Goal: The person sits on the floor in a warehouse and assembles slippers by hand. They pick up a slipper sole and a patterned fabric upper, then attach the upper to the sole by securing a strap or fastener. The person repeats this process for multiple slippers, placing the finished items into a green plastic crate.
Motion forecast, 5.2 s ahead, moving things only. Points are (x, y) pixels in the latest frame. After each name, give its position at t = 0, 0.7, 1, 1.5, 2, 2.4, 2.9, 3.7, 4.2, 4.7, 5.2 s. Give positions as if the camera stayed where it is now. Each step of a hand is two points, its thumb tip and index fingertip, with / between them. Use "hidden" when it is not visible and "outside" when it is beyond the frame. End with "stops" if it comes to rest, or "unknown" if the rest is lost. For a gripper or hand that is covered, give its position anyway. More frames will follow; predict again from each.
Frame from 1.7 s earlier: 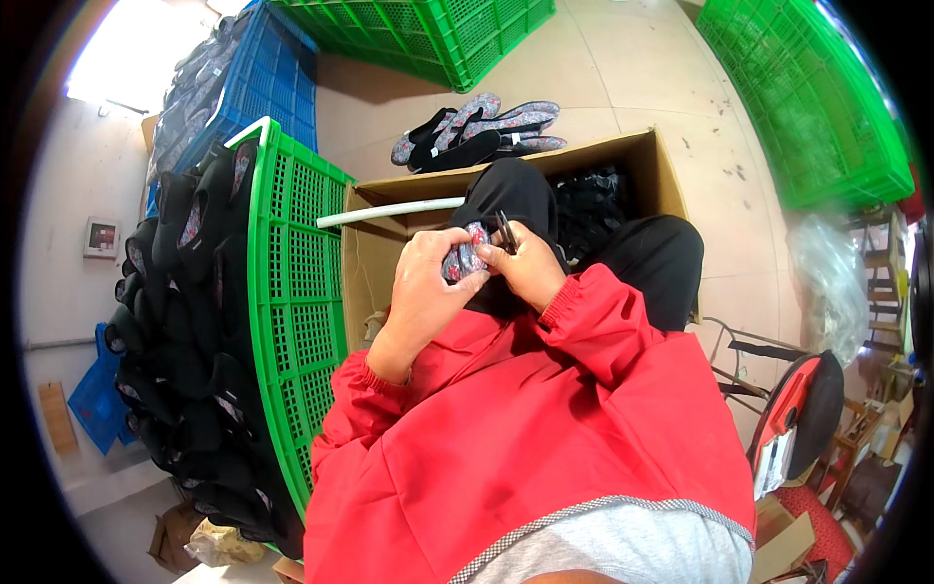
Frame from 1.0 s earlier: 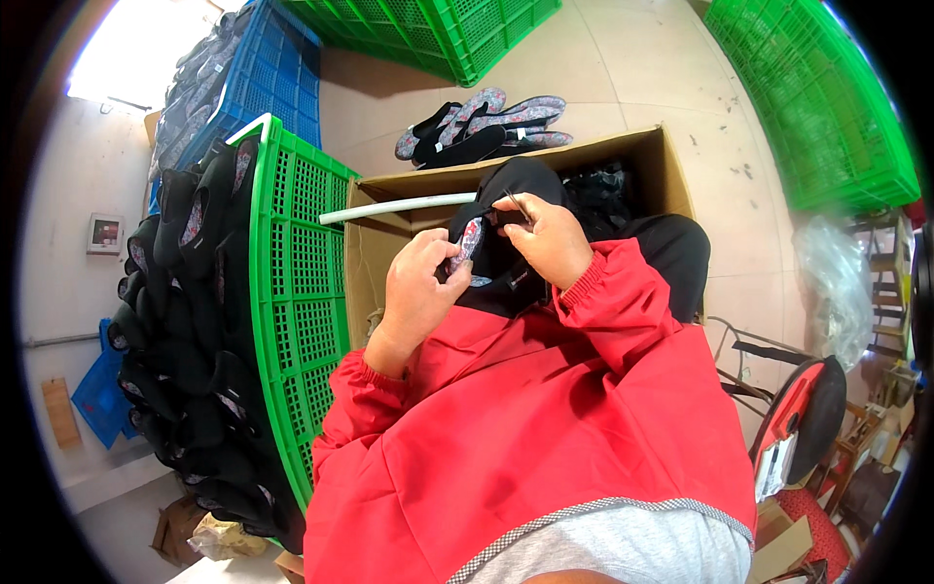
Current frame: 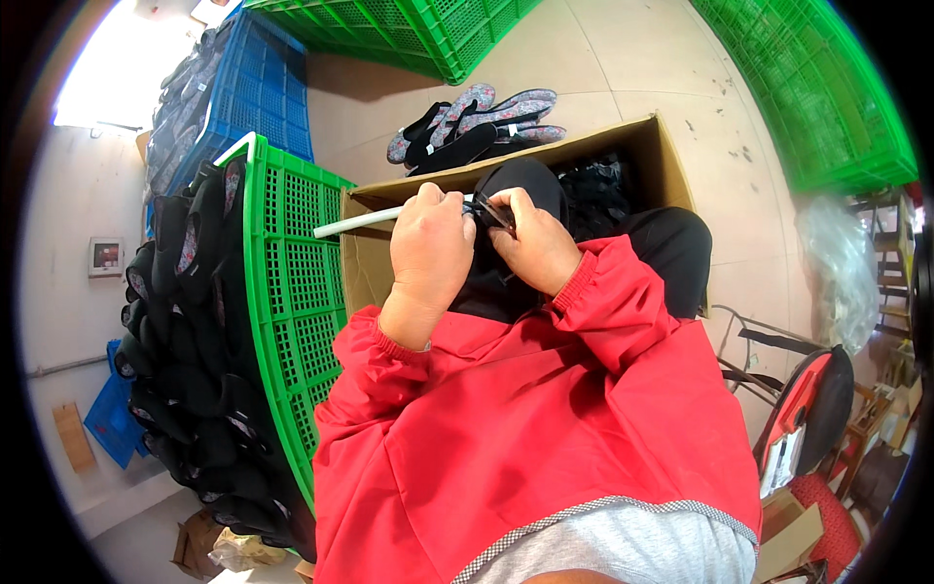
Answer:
black slipper with floral lining: (486, 263) (481, 265) (480, 265) (480, 267) (487, 256) (489, 259) (500, 268) (490, 242) (487, 254) (499, 263) (506, 256)
small black thread snips: (496, 216) (481, 223) (478, 224) (478, 223) (528, 200) (543, 216) (534, 214) (519, 215) (532, 225) (636, 201) (573, 217)
left hand: (466, 217)/(457, 211) (455, 212)/(449, 214) (453, 211)/(447, 212) (457, 211)/(451, 213) (443, 209)/(442, 215) (394, 238)/(389, 222) (471, 279)/(467, 240) (459, 215)/(458, 211) (462, 230)/(465, 221) (515, 290)/(526, 263) (520, 296)/(536, 241)
right hand: (495, 230)/(501, 203) (488, 232)/(492, 224) (483, 233)/(491, 225) (482, 230)/(490, 223) (517, 213)/(529, 184) (526, 235)/(527, 216) (513, 234)/(521, 227) (499, 235)/(506, 234) (511, 244)/(516, 243) (616, 210)/(612, 211) (557, 227)/(549, 230)

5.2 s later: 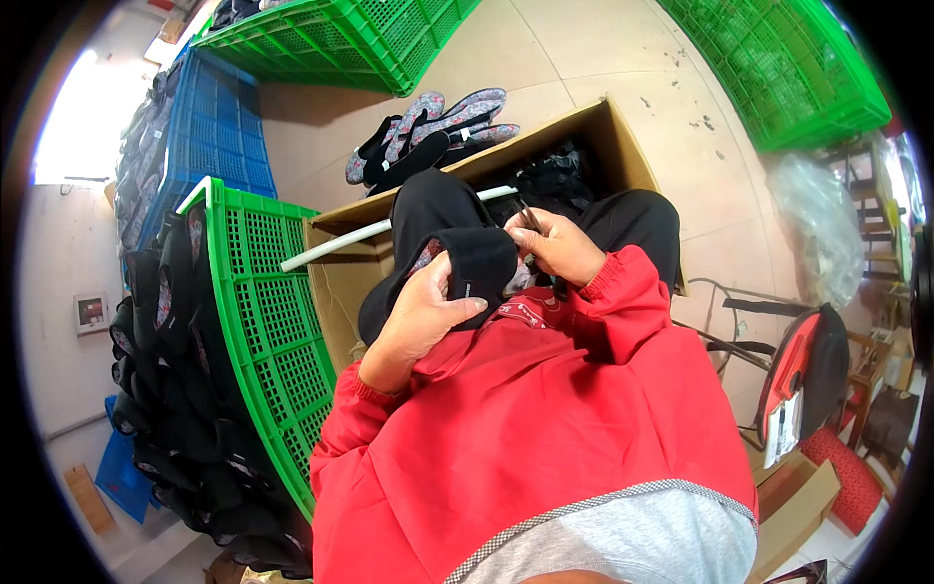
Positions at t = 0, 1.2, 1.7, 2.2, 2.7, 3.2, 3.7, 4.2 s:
black slipper with floral lining: (464, 269) (452, 239) (408, 217) (406, 221) (412, 298) (407, 290) (472, 289) (450, 295)
left hand: (483, 308)/(492, 250) (431, 248)/(433, 190) (363, 244)/(362, 194) (358, 232)/(362, 194) (475, 333)/(469, 316) (438, 283)/(458, 261) (398, 305)/(451, 259) (351, 310)/(407, 264)
right hand: (513, 231)/(506, 235) (497, 245)/(488, 221) (478, 306)/(445, 243) (472, 288)/(440, 246) (461, 283)/(444, 262) (504, 255)/(482, 243) (470, 346)/(441, 289) (481, 351)/(452, 275)

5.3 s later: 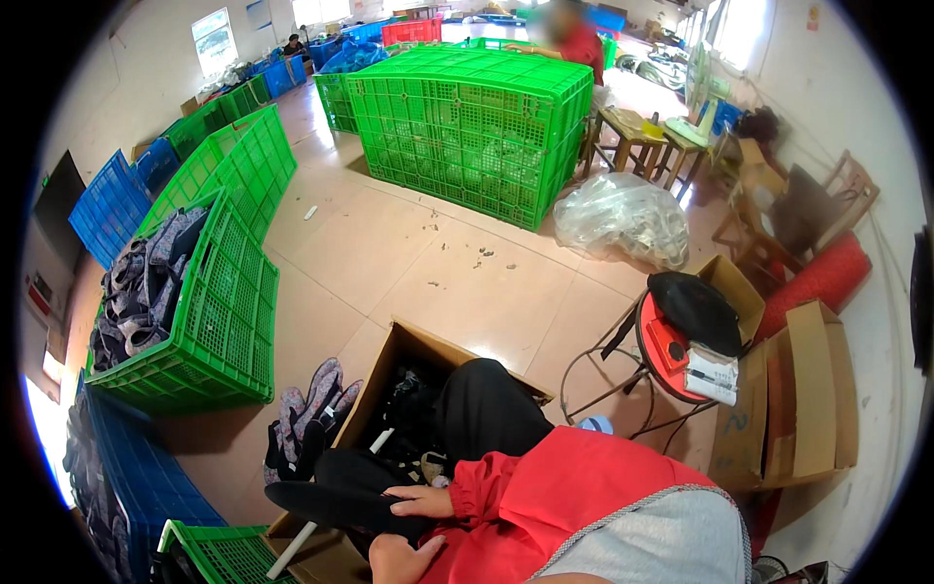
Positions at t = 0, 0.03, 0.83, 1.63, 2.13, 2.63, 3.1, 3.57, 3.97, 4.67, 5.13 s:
black slipper with floral lining: (343, 508) (343, 508) (345, 509) (343, 493) (360, 531) (367, 530) (368, 529) (398, 504) (408, 496) (412, 492) outside
left hand: (443, 536)/(411, 548) (442, 535)/(411, 548) (431, 529)/(417, 543) (415, 530)/(401, 533) (298, 549)/(299, 528) (303, 545)/(300, 538) (321, 551)/(302, 535) (366, 544)/(347, 528) (379, 548)/(371, 529) (384, 548)/(369, 539) outside
right hand: (394, 511)/(379, 502) (394, 510)/(379, 503) (388, 508)/(383, 509) (392, 500)/(381, 499) (409, 522)/(393, 506) (407, 522)/(402, 506) (412, 507)/(395, 496) (432, 426)/(421, 447) (437, 398)/(434, 425) (439, 399)/(428, 424) (424, 413)/(422, 421)

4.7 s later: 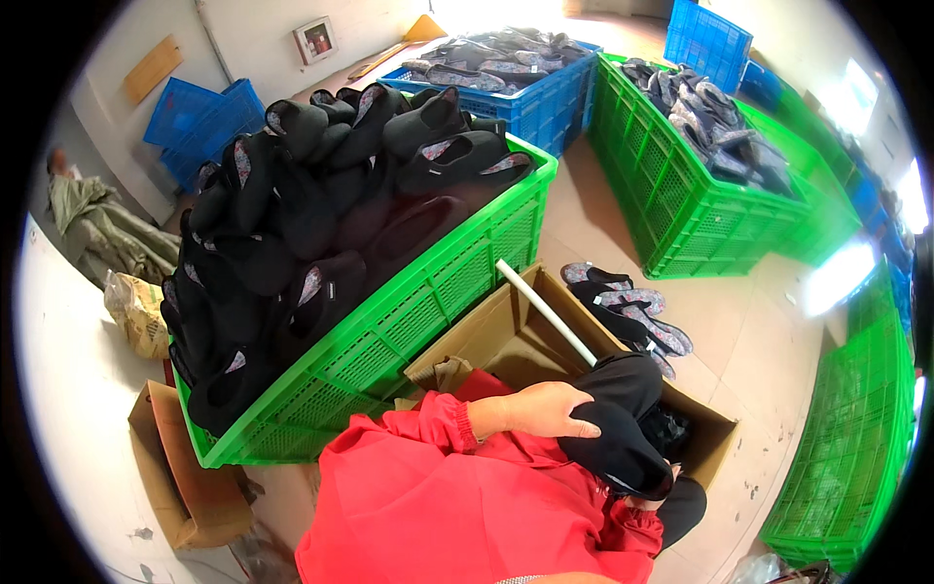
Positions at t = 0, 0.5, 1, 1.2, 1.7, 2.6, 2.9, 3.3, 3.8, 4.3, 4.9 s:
black slipper with floral lining: (616, 448) (580, 330) (176, 224) (187, 255) (176, 243) (273, 162) hidden hidden hidden hidden hidden
inside-out floral slipper with black trim: (614, 324) (614, 324) (614, 324) (614, 324) (614, 324) (614, 324) (614, 324) (614, 324) (608, 331) (602, 333) (643, 317)
left hand: (595, 433)/(590, 410) (514, 326)/(516, 305) (205, 244)/(199, 241) (215, 275)/(204, 276) (187, 256)/(169, 251) (253, 153)/(243, 132) (556, 213)/(577, 205) (594, 319)/(605, 303) (581, 322)/(593, 304) (582, 317)/(589, 314) (616, 319)/(630, 305)
right hand: (679, 471)/(660, 460) (664, 453)/(654, 449) (650, 449)/(644, 446) (647, 449)/(643, 446) (642, 453)/(638, 452) (627, 454)/(622, 449) (630, 457)/(626, 451) (624, 455)/(621, 450) (616, 454)/(616, 449) (613, 455)/(613, 450) (620, 452)/(620, 448)

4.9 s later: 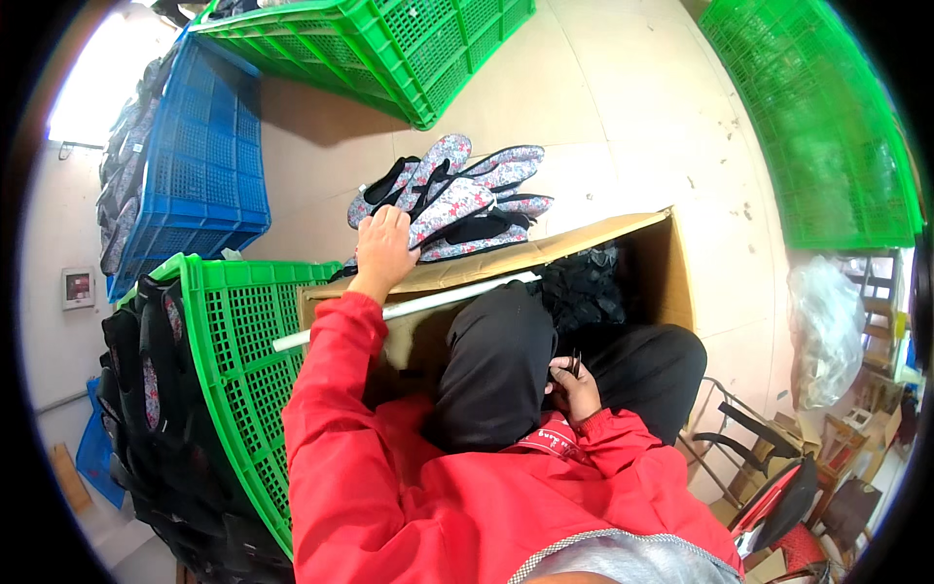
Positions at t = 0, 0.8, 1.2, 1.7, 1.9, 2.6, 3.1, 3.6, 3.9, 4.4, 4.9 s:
small black thread snips: (575, 364) (586, 414) (583, 415) (571, 415) (566, 416) (564, 410) (639, 398) (548, 444) (539, 433) (535, 426) (536, 423)
inside-out floral slipper with black trim: (435, 216) (466, 453) (461, 467) (454, 463) (450, 460) (455, 453) (467, 481) (461, 461) (461, 457) (462, 453) (463, 449)
left hand: (413, 249)/(408, 223) (457, 485)/(454, 475) (485, 499)/(494, 491) (500, 494)/(509, 477) (504, 484)/(512, 470) (523, 466)/(528, 465) (521, 457)/(530, 453) (517, 441)/(531, 440) (518, 437)/(528, 436) (518, 430)/(528, 430) (518, 426)/(527, 426)
right hand: (555, 367)/(552, 363) (564, 419)/(549, 402) (560, 417)/(547, 408) (556, 415)/(540, 407) (551, 419)/(534, 411) (548, 410)/(535, 402) (620, 395)/(619, 374) (556, 453)/(551, 431) (533, 446)/(541, 425) (529, 439)/(538, 421) (530, 436)/(536, 418)

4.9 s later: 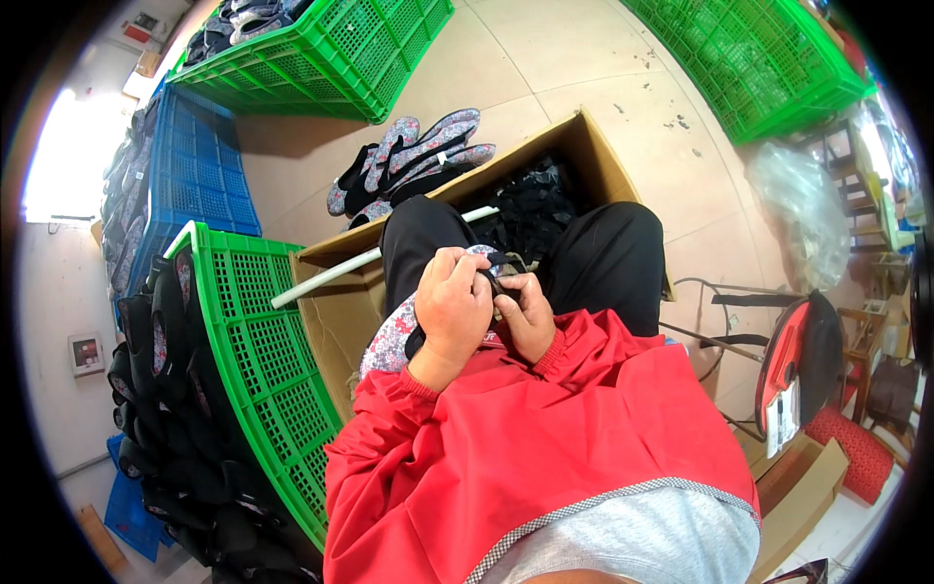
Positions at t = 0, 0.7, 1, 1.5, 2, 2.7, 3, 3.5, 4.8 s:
small black thread snips: (499, 288) (530, 272) (550, 255) (538, 260) (538, 265) (540, 271) (549, 273) (608, 225) (519, 302)
inside-out floral slipper with black trim: (430, 310) (429, 308) (427, 310) (421, 316) (447, 304) (460, 353) (474, 351) (470, 353) (466, 346)
left hand: (473, 273)/(479, 266) (474, 277)/(475, 263) (477, 282)/(477, 266) (484, 292)/(481, 273) (460, 401)/(476, 362) (512, 316)/(502, 307) (523, 320)/(514, 312) (516, 302)/(505, 303) (509, 278)/(515, 287)
right hand: (496, 299)/(500, 286) (515, 274)/(522, 257) (517, 263)/(527, 241) (500, 277)/(506, 247) (515, 286)/(513, 267) (518, 300)/(516, 276) (536, 302)/(529, 281) (579, 236)/(573, 226) (529, 301)/(530, 306)

